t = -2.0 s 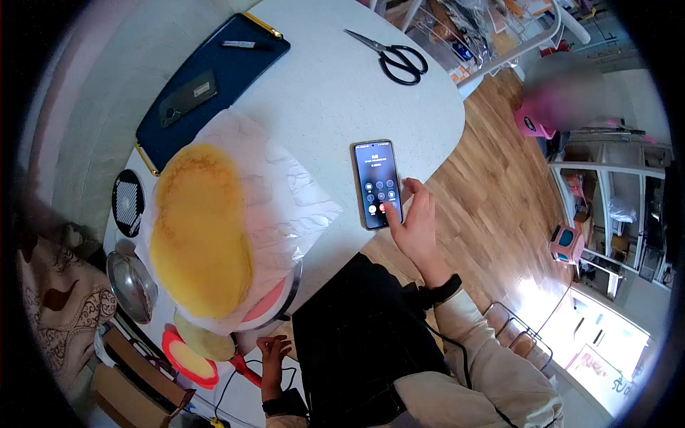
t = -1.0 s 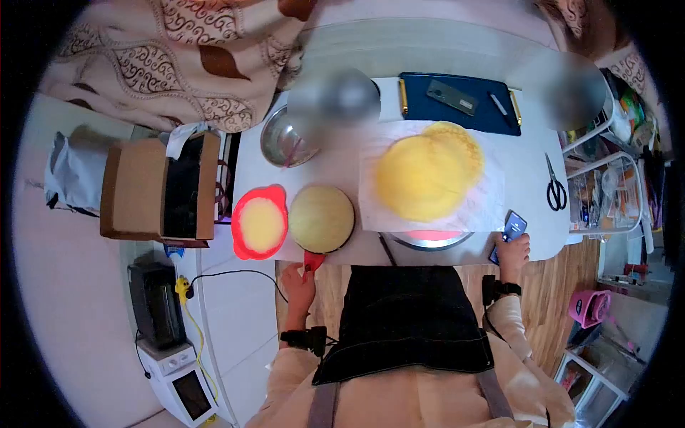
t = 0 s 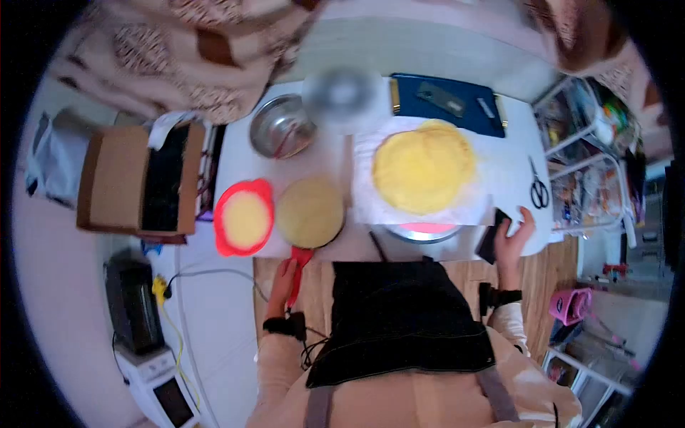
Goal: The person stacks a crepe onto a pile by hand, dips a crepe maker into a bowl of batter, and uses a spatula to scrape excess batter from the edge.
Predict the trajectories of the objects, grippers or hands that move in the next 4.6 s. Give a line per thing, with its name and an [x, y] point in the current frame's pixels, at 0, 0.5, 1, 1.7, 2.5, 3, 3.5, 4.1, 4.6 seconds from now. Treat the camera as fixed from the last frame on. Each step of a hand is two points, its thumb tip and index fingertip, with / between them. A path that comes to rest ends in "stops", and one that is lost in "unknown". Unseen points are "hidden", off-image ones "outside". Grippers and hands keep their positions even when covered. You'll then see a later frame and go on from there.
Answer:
metal spatula with black handle: [378, 245] [378, 245] [378, 245] [378, 245] [378, 245] [378, 245] [378, 245] [378, 245] [394, 239]
thin yellow crepe: [439, 156] [441, 153] [444, 151] [449, 135] [443, 174] [419, 181] [417, 172] [423, 174] [423, 174]
left hand: [294, 257]/[297, 254] [325, 226]/[325, 212] [339, 209]/[345, 198] [362, 172]/[362, 150] [435, 168]/[441, 162] [420, 139]/[412, 132] [413, 134]/[408, 125] [294, 264]/[279, 249] [309, 271]/[307, 269]
right hand: [509, 217]/[522, 204] [433, 180]/[439, 168] [448, 165]/[450, 164] [467, 120]/[478, 103] [474, 156]/[471, 123] [444, 151]/[446, 133] [445, 146]/[449, 131] [400, 269]/[400, 259] [398, 252]/[401, 243]

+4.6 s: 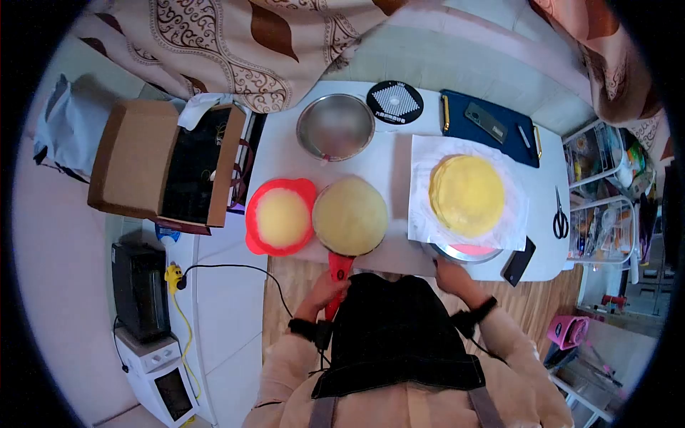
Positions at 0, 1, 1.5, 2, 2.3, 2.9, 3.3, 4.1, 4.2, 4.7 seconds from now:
red-handled electric crepe maker: [350, 219] [446, 225] [460, 203] [421, 185] [429, 160] [405, 167] [425, 173] [461, 202] [460, 200] [465, 198]
metal spatula with black handle: [432, 255] [578, 216] [579, 182] [598, 228] [537, 254] [537, 245] [565, 285] [575, 186] [572, 188] [574, 201]
thin yellow crepe: [350, 216] [445, 226] [458, 203] [418, 182] [425, 156] [400, 163] [421, 169] [456, 199] [455, 198] [461, 196]
left hand: [350, 279]/[347, 277] [419, 282]/[412, 263] [426, 261]/[423, 249] [405, 259]/[398, 255] [407, 249]/[401, 244] [392, 254]/[384, 253] [403, 259]/[396, 256] [430, 286]/[423, 284] stops
right hand: [436, 267]/[439, 259] [589, 227]/[593, 220] [589, 198]/[595, 191] [593, 239]/[592, 243] [516, 256]/[531, 268] [521, 250]/[533, 262] [560, 290]/[556, 292] [591, 209]/[594, 205] [590, 212]/[593, 205] [590, 219]/[594, 213]

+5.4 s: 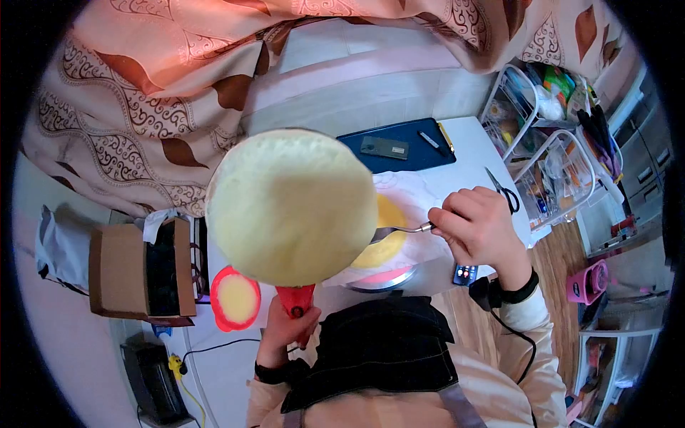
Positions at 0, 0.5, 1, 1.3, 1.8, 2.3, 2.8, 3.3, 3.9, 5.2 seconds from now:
red-handled electric crepe maker: [291, 211] [312, 177] [319, 181] [331, 175] [345, 176] [341, 179] [353, 192] [294, 206] [277, 282] [286, 275]
metal spatula with black handle: [405, 229] [371, 245] [358, 237] [408, 168] [403, 156] [387, 203] [440, 209] [476, 236] [428, 280] [427, 290]
thin yellow crepe: [291, 208] [316, 172] [327, 174] [345, 172] [360, 180] [366, 170] [380, 203] [383, 207] stops
left hand: [317, 305]/[309, 306] [328, 286]/[318, 286] [328, 279]/[320, 277] [305, 265]/[295, 248] [312, 263]/[300, 250] [308, 263]/[296, 253] [308, 261]/[295, 254] [298, 272]/[290, 269] [291, 332]/[287, 332] [262, 308]/[256, 297]
right hand: [441, 228]/[441, 217] [394, 246]/[397, 238] [396, 242]/[395, 234] [445, 180]/[445, 169] [446, 156]/[443, 145] [432, 188]/[419, 178] [459, 219]/[458, 207] [481, 261]/[481, 258] [428, 272]/[435, 272] [413, 227]/[411, 213]

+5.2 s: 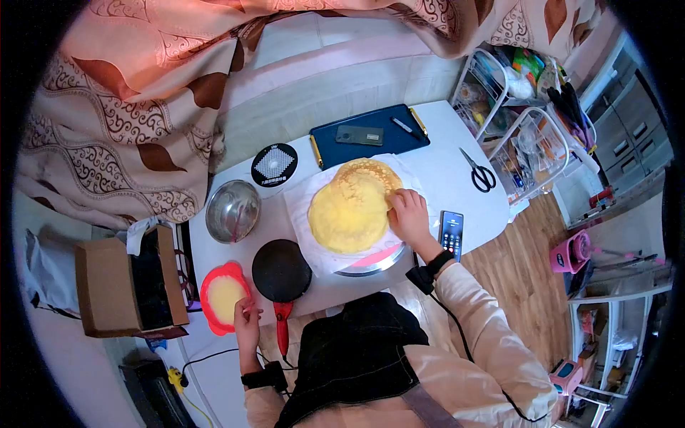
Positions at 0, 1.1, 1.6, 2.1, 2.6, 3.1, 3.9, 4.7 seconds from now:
red batter bowl: [226, 297] [226, 297] [226, 297] [226, 297] [226, 297] [226, 297] [226, 297] [219, 316]
thin yellow crepe: [365, 193] [353, 210] [356, 231] [347, 215] [350, 213] [347, 214] [344, 224] [344, 224]
left hand: [255, 306]/[248, 295] [332, 219]/[330, 197] [324, 224]/[325, 220] [319, 189]/[317, 186] [329, 204]/[325, 180] [343, 239]/[336, 211] [229, 347]/[225, 346] [208, 345]/[209, 338]
right hand: [396, 208]/[392, 195] [358, 166]/[359, 173] [365, 193]/[366, 200] [361, 189]/[359, 167] [379, 187]/[382, 169] [379, 235]/[383, 202] [319, 322]/[315, 319] [286, 323]/[291, 328]

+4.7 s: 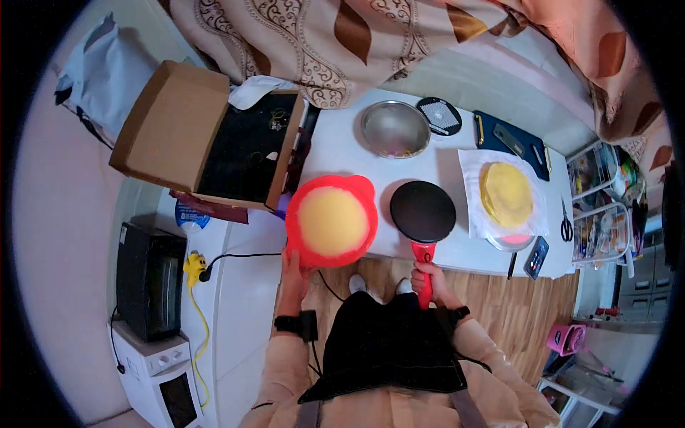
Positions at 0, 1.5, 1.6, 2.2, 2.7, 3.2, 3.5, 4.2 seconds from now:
red-handled electric crepe maker: [423, 214] [445, 193] [446, 191] [514, 168] [562, 166] [572, 168] [561, 173] [548, 186]
red batter bowl: [332, 220] [389, 274] [395, 274] [408, 198] [452, 116] [471, 188] [449, 272] [400, 310]
left hand: [294, 247]/[294, 239] [222, 260]/[241, 227] [201, 255]/[226, 221] [109, 332]/[122, 252] [249, 249]/[262, 186] [325, 245]/[368, 208] [341, 270]/[377, 256] [307, 284]/[325, 270]
right hand: [420, 259]/[422, 266] [478, 250]/[459, 262] [478, 250]/[460, 262] [485, 261]/[489, 251] [539, 245]/[514, 242] [541, 246]/[517, 240] [539, 248]/[518, 241] [528, 251]/[507, 248]

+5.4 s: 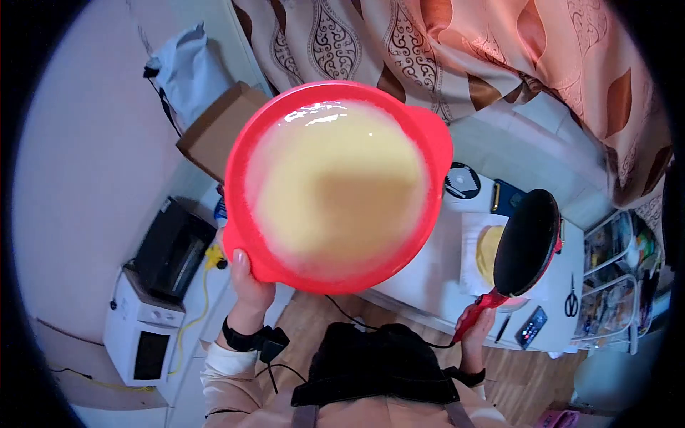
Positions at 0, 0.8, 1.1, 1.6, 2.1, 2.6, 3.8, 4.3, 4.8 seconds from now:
red-handled electric crepe maker: [528, 244] [391, 240] [386, 247] [385, 255] [387, 256] [389, 258] [390, 259] [426, 195] [449, 209]
red batter bowl: [336, 187] [370, 257] [372, 256] [375, 253] [374, 250] [371, 248] [378, 251] [361, 239] [366, 228]
left hand: [235, 247]/[242, 220] [356, 265]/[353, 259] [352, 263]/[354, 262] [350, 264]/[355, 262] [350, 263]/[355, 260] [351, 263]/[357, 261] [353, 268]/[357, 265] [324, 248]/[330, 249] [399, 301]/[418, 279]
right hand: [492, 302]/[479, 298] [407, 281]/[421, 280] [402, 285]/[416, 282] [401, 291]/[413, 289] [400, 293]/[414, 289] [402, 293]/[415, 290] [403, 296]/[414, 291] [418, 262]/[411, 269] [419, 308]/[417, 304]

